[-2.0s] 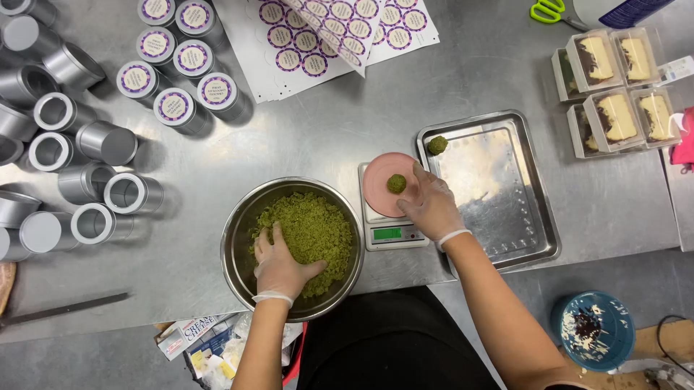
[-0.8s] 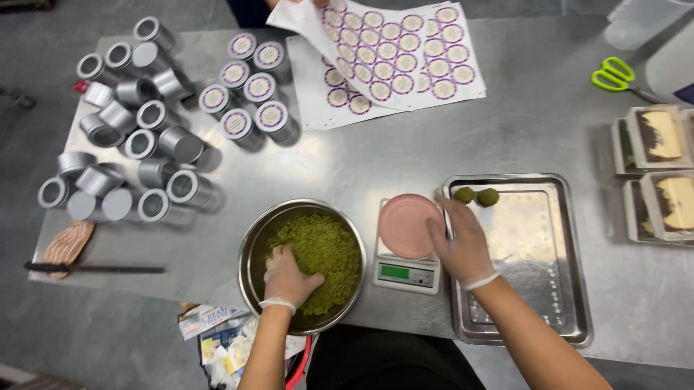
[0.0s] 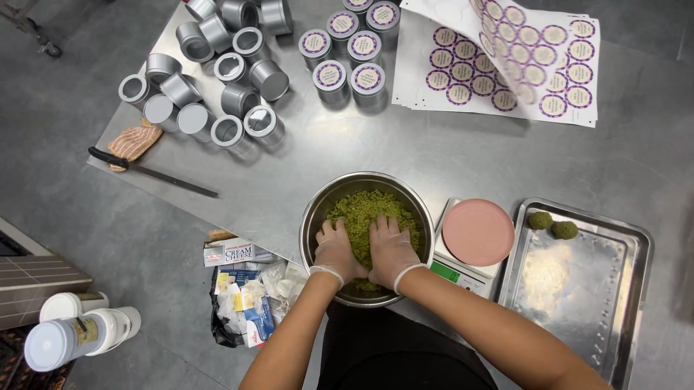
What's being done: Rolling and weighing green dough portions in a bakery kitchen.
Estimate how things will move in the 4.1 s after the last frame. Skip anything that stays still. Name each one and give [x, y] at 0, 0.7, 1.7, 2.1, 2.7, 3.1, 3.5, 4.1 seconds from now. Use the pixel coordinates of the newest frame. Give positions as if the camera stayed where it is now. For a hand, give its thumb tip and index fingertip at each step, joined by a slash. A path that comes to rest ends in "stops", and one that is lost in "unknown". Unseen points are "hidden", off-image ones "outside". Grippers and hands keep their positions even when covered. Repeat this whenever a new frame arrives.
left hand: [372, 277]/[338, 217] [368, 272]/[335, 217] [371, 251]/[366, 227] [321, 255]/[325, 226] [318, 258]/[319, 233] [325, 257]/[322, 232] [326, 249]/[322, 229] [331, 257]/[325, 236]
right hand: [373, 278]/[377, 221] [388, 234]/[393, 206] [375, 222]/[366, 217] [331, 228]/[350, 194] [337, 261]/[334, 237] [347, 282]/[339, 243] [340, 264]/[336, 237] [352, 243]/[342, 235]

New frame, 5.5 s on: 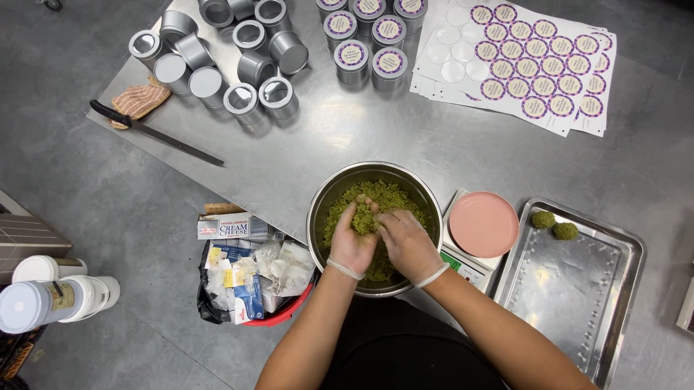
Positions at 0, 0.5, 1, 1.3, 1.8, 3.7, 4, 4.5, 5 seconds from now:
green dough ball: [363, 220] [365, 229] [370, 239] [366, 238] [370, 237] hidden [375, 244] [375, 242] [376, 232]
left hand: [352, 204]/[361, 197] [352, 206]/[366, 208] [355, 211]/[376, 218] [354, 216]/[372, 222] [361, 215]/[377, 219] [363, 212]/[385, 215] [361, 217]/[380, 227] [368, 214]/[389, 217] [361, 204]/[373, 216]
right hand: [380, 231]/[378, 219] [379, 249]/[377, 229] [371, 253]/[367, 230] [373, 257]/[365, 242] [367, 257]/[361, 238] [385, 233]/[383, 226] [378, 268]/[374, 238] [393, 265]/[384, 245] [387, 256]/[386, 238]

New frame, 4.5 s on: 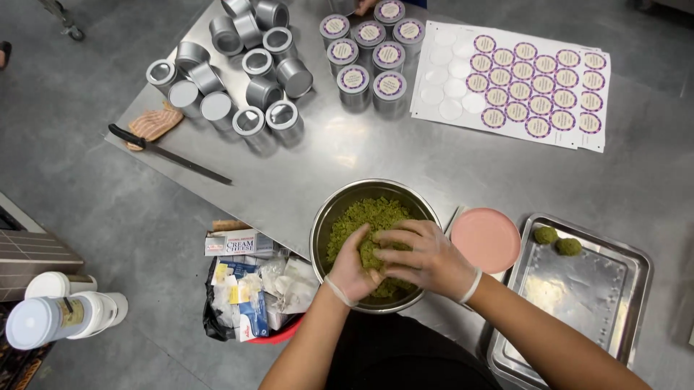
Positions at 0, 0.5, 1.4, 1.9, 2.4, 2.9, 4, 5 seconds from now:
green dough ball: [371, 252] [372, 242] [379, 255] [374, 254] [367, 247] [375, 251] [385, 249] [383, 244]
left hand: [366, 225]/[386, 228] [360, 216]/[370, 227] [368, 230]/[387, 238] [359, 227]/[381, 233] [346, 229]/[361, 233] [359, 231]/[371, 234] [377, 229]/[390, 236] [366, 219]/[391, 220]
right hand: [388, 274]/[379, 254] [382, 266]/[381, 248] [379, 272]/[373, 249] [373, 266]/[372, 248] [389, 261]/[383, 246] [389, 263]/[393, 251] [385, 266]/[381, 248] [391, 254]/[394, 227]

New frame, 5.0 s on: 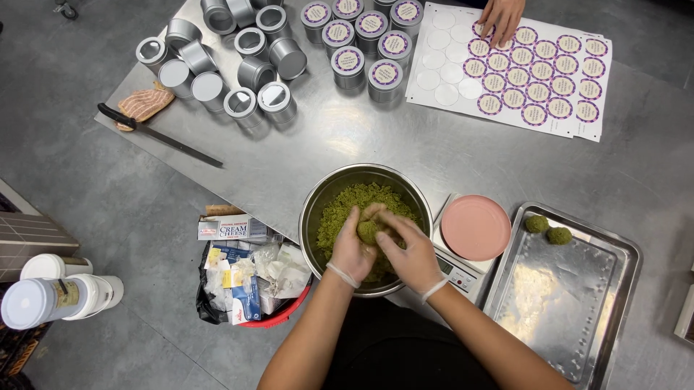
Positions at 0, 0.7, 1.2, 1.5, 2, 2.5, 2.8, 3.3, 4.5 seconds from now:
green dough ball: [369, 231] [374, 244] [371, 236] [370, 232] [374, 232] [372, 239] [370, 240] [348, 232] [355, 233]
left hand: [352, 206]/[378, 207] [356, 207]/[385, 223] [357, 206]/[380, 217] [350, 207]/[374, 216] [354, 210]/[375, 221] [354, 215]/[376, 221] [349, 217]/[380, 221] [336, 214]/[350, 210] [339, 215]/[356, 206]
right hand: [376, 241]/[380, 214] [372, 262]/[371, 227] [372, 254]/[369, 228] [373, 250]/[378, 225] [377, 247]/[379, 227] [378, 254]/[370, 233] [372, 256]/[372, 230] [382, 242]/[385, 213] [375, 234]/[367, 218]

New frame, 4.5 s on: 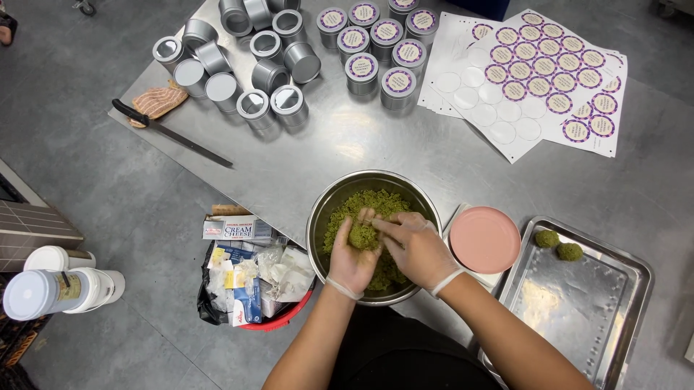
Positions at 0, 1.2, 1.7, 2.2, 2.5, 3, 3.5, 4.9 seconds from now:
green dough ball: [363, 236] [362, 234] [356, 234] [367, 240] [367, 245] [374, 245] [377, 242] [368, 236]
left hand: [347, 218]/[364, 210] [347, 216]/[359, 210] [344, 214]/[353, 209] [354, 216]/[373, 221] [360, 222]/[374, 226] [370, 218]/[388, 221] [370, 218]/[383, 220] [348, 214]/[362, 215]
right hand: [384, 238]/[376, 222] [388, 246]/[384, 234] [393, 243]/[388, 230] [378, 258]/[375, 234] [375, 265]/[369, 245] [378, 261]/[370, 239] [387, 253]/[383, 234] [387, 250]/[391, 243]

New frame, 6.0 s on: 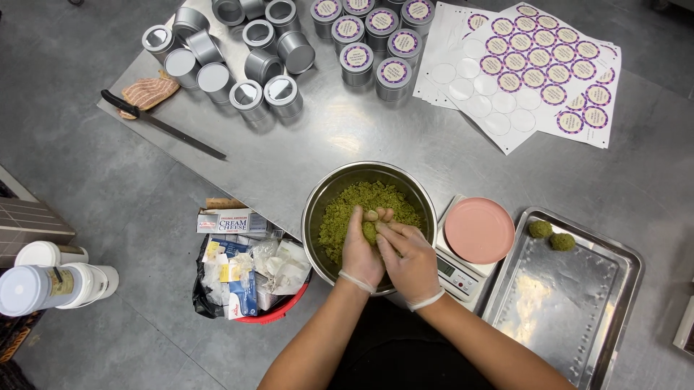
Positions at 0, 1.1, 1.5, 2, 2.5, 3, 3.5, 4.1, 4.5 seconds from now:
green dough ball: [370, 231] [374, 235] [378, 231] [379, 239] [380, 243] [381, 243] [372, 235] [375, 236] [377, 235]
left hand: [355, 209]/[370, 219] [366, 209]/[386, 213] [369, 211]/[391, 211] [377, 214]/[390, 214] [379, 219]/[394, 221] [377, 224]/[393, 222] [349, 212]/[367, 220] [360, 212]/[369, 220] [366, 210]/[380, 215]
right hand: [381, 238]/[378, 224] [373, 252]/[376, 221] [382, 247]/[381, 218] [383, 248]/[377, 234] [379, 258]/[375, 237] [379, 255]/[374, 233] [377, 251]/[385, 226] [390, 242]/[388, 226] [391, 245]/[386, 226]

